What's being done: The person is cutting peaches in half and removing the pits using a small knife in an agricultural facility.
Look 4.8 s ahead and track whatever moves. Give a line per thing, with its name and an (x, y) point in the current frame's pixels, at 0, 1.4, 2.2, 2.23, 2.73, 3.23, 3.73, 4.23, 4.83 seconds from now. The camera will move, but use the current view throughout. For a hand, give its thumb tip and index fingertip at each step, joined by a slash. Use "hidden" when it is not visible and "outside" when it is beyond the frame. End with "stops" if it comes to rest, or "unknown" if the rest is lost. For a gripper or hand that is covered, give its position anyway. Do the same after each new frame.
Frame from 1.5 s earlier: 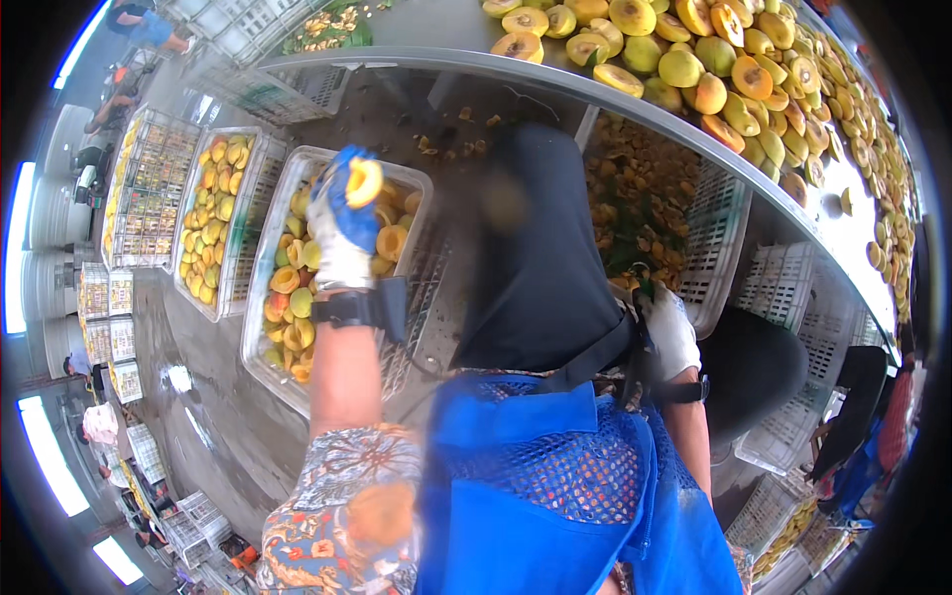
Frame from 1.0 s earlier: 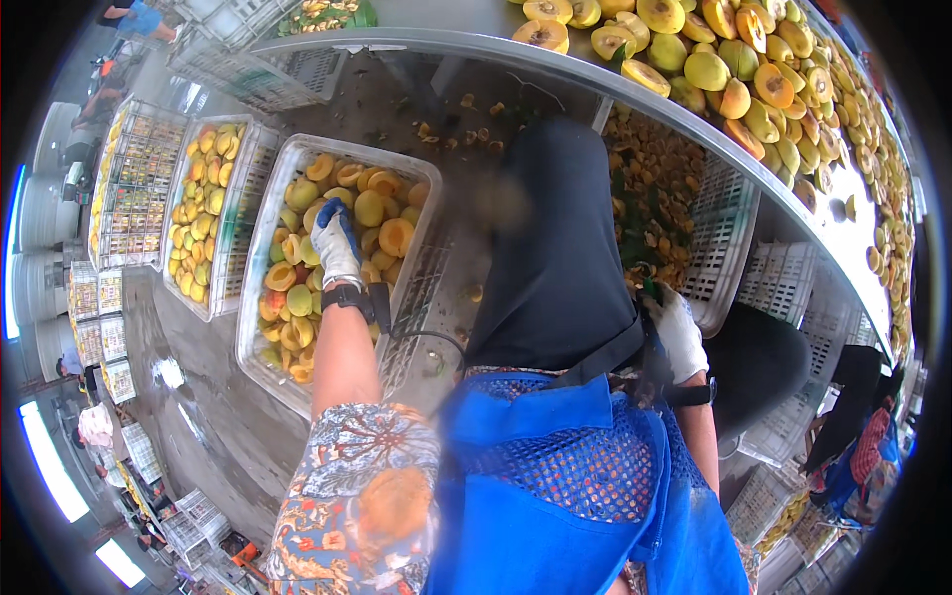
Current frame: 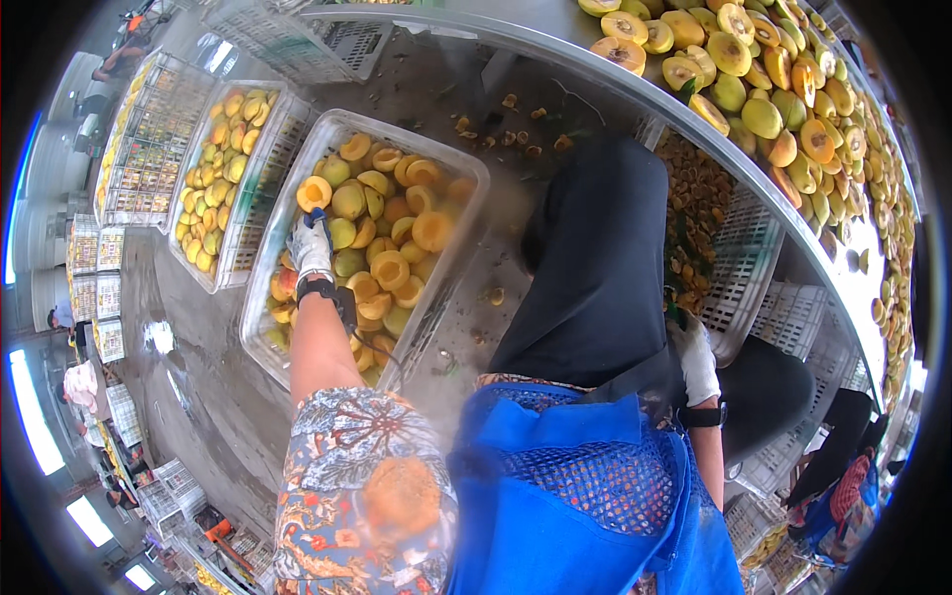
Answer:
green-handled pitting knife: (677, 315) (678, 301) (786, 277) (777, 272) (755, 308) (712, 309) (689, 305) (674, 300) (676, 292)
orange-yellow peach half: (617, 57) (618, 53) (742, 217) (746, 226) (738, 274) (711, 270) (699, 273) (678, 270) (685, 270)
left hand: (320, 204)/(310, 209) (603, 55)/(577, 8) (740, 170)/(748, 197) (745, 185)/(752, 209) (742, 224)/(754, 239) (719, 211)/(737, 236) (717, 226)/(718, 248) (700, 227)/(699, 255) (703, 232)/(700, 246)
right hand: (672, 320)/(681, 310) (666, 323)/(678, 320) (766, 289)/(772, 272) (755, 288)/(776, 269) (757, 301)/(726, 284) (692, 332)/(717, 322) (674, 326)/(684, 325) (663, 320)/(659, 327) (662, 310)/(666, 315)

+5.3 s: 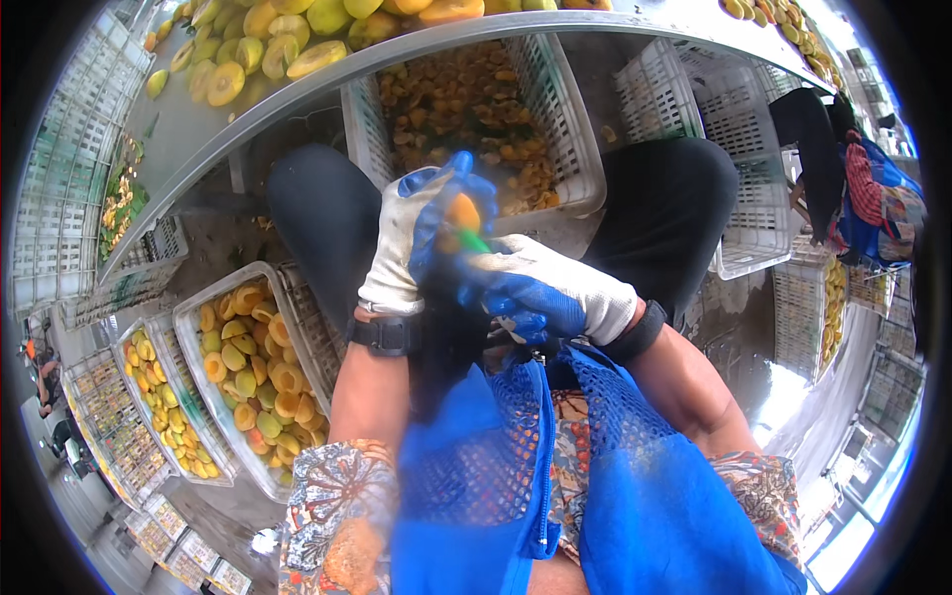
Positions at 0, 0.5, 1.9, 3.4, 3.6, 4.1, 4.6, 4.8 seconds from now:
green-handled pitting knife: (470, 241) (456, 245) (509, 197) (497, 203) (511, 180) (445, 195) (436, 232) (443, 239)
orange-yellow peach half: (463, 214) (463, 217) (233, 309) hidden hidden hidden hidden hidden
yellow peach half: (225, 83) (225, 83) (225, 83) (227, 114) (187, 120) (380, 165) (410, 198) (424, 206)
left hand: (459, 157)/(478, 186) (461, 155)/(489, 182) (222, 302)/(221, 288) (229, 104)/(215, 102) (159, 124)/(192, 94) (318, 138)/(378, 106) (359, 144)/(421, 143) (391, 145)/(441, 165)
right hand: (477, 264)/(475, 292) (474, 259)/(467, 299) (514, 214)/(522, 203) (494, 222)/(512, 192) (505, 202)/(511, 190) (437, 230)/(458, 190) (436, 267)/(458, 247) (440, 272)/(454, 278)

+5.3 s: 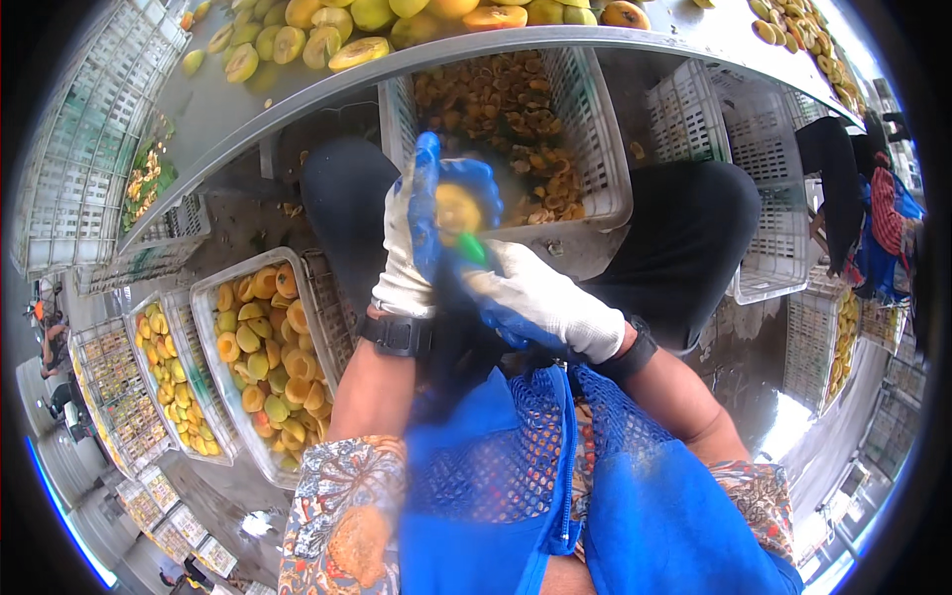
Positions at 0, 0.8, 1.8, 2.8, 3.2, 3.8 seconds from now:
green-handled pitting knife: (469, 247) (469, 225) (495, 215) (546, 195) (549, 210) (522, 210)
yellow peach half: (455, 213) (461, 204) (486, 187) (265, 270) (261, 317) hidden
left hand: (424, 140)/(478, 172) (429, 134)/(481, 165) (459, 123)/(505, 144) (245, 286)/(243, 243) (257, 312)/(246, 304) (343, 54)/(308, 58)
right hand: (464, 268)/(468, 293) (487, 240)/(477, 272) (517, 224)/(510, 249) (546, 208)/(558, 194) (546, 226)/(554, 212) (516, 229)/(536, 223)

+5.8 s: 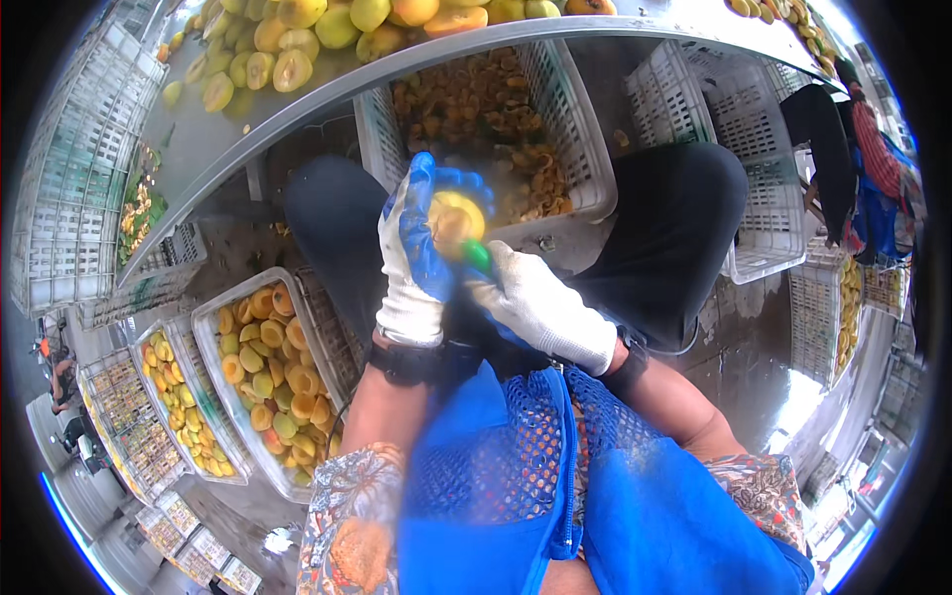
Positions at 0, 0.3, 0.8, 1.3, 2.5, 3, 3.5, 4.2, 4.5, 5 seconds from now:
green-handled pitting knife: (474, 254) (481, 268) (446, 257) (461, 233) hidden (472, 233) (480, 199) (530, 204) (519, 218) (514, 215)
yellow peach half: (455, 222) (463, 236) (434, 230) (430, 207) hidden (459, 213) (464, 183) (223, 347) hidden hidden
yellow-green peach half: (292, 70) (292, 70) (292, 70) (292, 70) (292, 70) (292, 70) (292, 70) (292, 70) (292, 70) (301, 48)
left hand: (419, 165)/(458, 179) (449, 174)/(474, 201) (406, 176)/(446, 199) (405, 156)/(444, 172) (455, 151)/(475, 176) (472, 154)/(484, 190) (425, 145)/(467, 141) (188, 336)/(206, 311) (241, 387)/(220, 387) (321, 72)/(293, 74)
right hand: (468, 282)/(489, 281) (475, 286)/(479, 311) (455, 270)/(463, 305) (460, 266)/(457, 279) (469, 225)/(473, 238) (482, 236)/(486, 257) (493, 209)/(484, 226) (531, 223)/(546, 215) (520, 231)/(536, 223) (513, 229)/(527, 219)

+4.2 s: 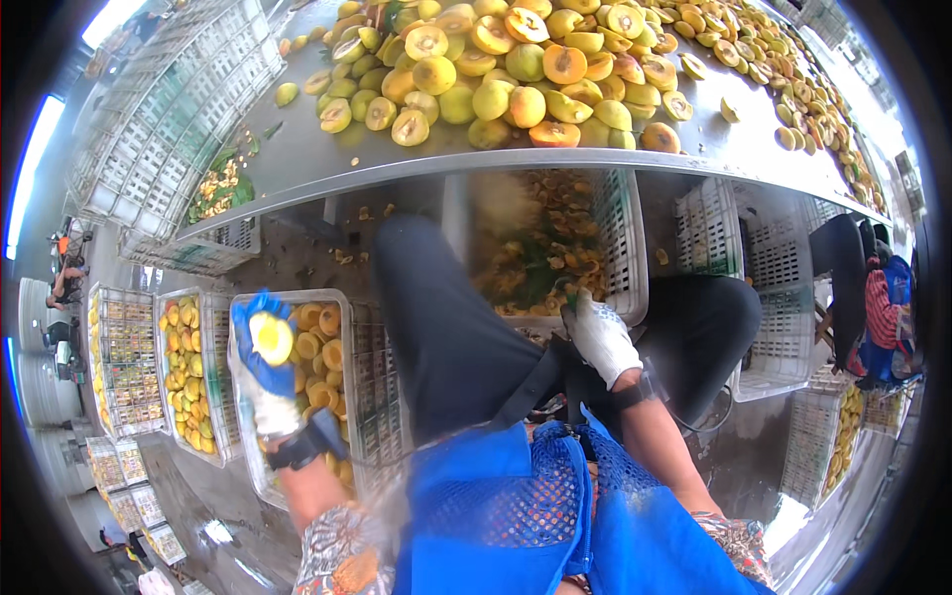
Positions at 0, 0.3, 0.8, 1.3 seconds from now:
green-handled pitting knife: (571, 299) (559, 309) (556, 306) (564, 263)
yellow-green peach half: (411, 128) (411, 128) (422, 105) (405, 207)
left hand: (241, 313)/(265, 299) (263, 378)/(242, 370) (430, 134)/(405, 125) (373, 177)/(418, 160)
right hand: (569, 316)/(582, 312) (558, 320)/(573, 317) (553, 317)/(566, 312) (553, 287)/(558, 283)

